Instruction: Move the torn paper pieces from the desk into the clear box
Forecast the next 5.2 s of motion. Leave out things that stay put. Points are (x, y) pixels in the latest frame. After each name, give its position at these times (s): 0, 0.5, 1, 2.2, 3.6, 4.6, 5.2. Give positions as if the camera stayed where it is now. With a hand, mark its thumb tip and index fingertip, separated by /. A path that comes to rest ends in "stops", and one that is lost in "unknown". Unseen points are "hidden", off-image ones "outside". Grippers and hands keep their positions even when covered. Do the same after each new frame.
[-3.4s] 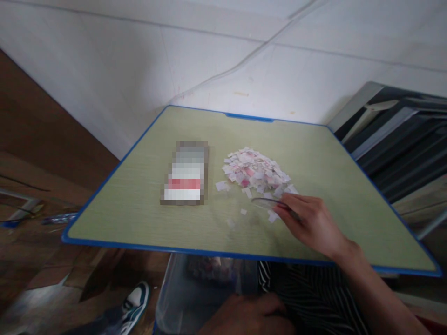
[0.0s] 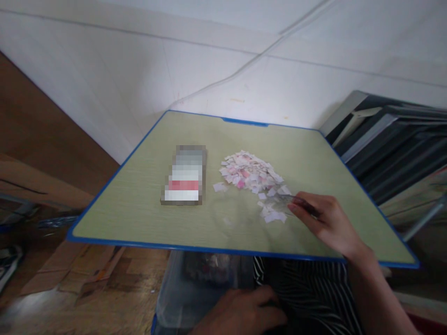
metal tweezers: (293, 197) (288, 214) (292, 211) (301, 206) (304, 196) stops
right hand: (289, 205)/(302, 219) (285, 220)/(294, 233) (288, 219)/(294, 231) (300, 209)/(306, 220) stops

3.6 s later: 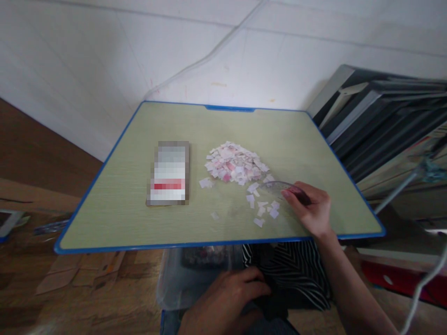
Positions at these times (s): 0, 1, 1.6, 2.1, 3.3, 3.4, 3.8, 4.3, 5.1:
metal tweezers: (286, 184) (284, 187) (285, 187) (293, 199) (287, 196) (284, 199) (287, 198) (290, 199) (273, 198)
white torn paper piece: hidden hidden hidden hidden (251, 191) (251, 191) (251, 191) (251, 191) (249, 200)
right hand: (281, 192)/(287, 202) (282, 193)/(286, 203) (283, 193)/(289, 204) (291, 205)/(300, 215) (286, 204)/(289, 211) (284, 204)/(286, 210) (284, 204)/(286, 211) (288, 205)/(292, 213) (274, 203)/(275, 206)

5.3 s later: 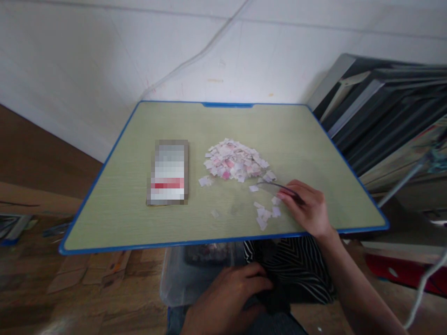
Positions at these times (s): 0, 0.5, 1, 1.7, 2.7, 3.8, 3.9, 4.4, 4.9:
metal tweezers: (280, 186) (292, 195) (270, 191) (244, 197) (234, 180) (230, 178) (231, 175) (227, 188) (244, 178)
white torn paper piece: (254, 189) (263, 201) hidden hidden hidden hidden hidden hidden hidden
right hand: (276, 195)/(276, 198) (288, 198)/(296, 209) (270, 199)/(271, 206) (243, 203)/(247, 206) (232, 187)/(239, 193) (227, 185)/(232, 189) (229, 184)/(233, 188) (226, 192)/(235, 198) (244, 184)/(254, 190)

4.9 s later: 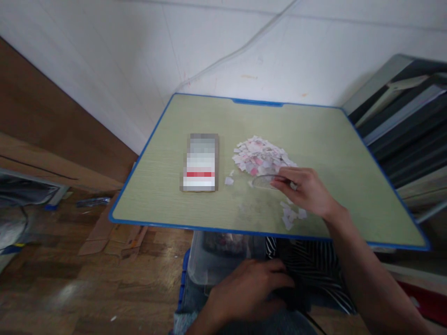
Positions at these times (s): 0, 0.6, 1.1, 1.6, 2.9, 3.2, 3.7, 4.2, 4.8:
metal tweezers: (274, 176) (260, 172) (255, 173) (264, 180) (320, 207) (324, 206) (322, 207) (313, 200) (315, 204)
white torn paper piece: hidden hidden hidden hidden (293, 201) (295, 209) (290, 206) (282, 194) (287, 200)
right hand: (274, 181)/(283, 189) (260, 178)/(261, 182) (258, 177)/(258, 180) (262, 184)/(271, 192) (321, 210)/(312, 208) (319, 207)/(312, 205) (322, 208)/(313, 207) (316, 201)/(308, 199) (321, 204)/(313, 205)

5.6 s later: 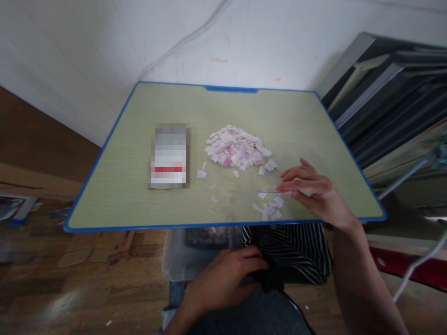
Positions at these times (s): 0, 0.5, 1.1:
metal tweezers: (285, 192) (290, 186) (293, 182)
white torn paper piece: (263, 195) (262, 187) (275, 190)
right hand: (286, 191)/(278, 194) (292, 185)/(285, 186) (290, 191)/(288, 192)

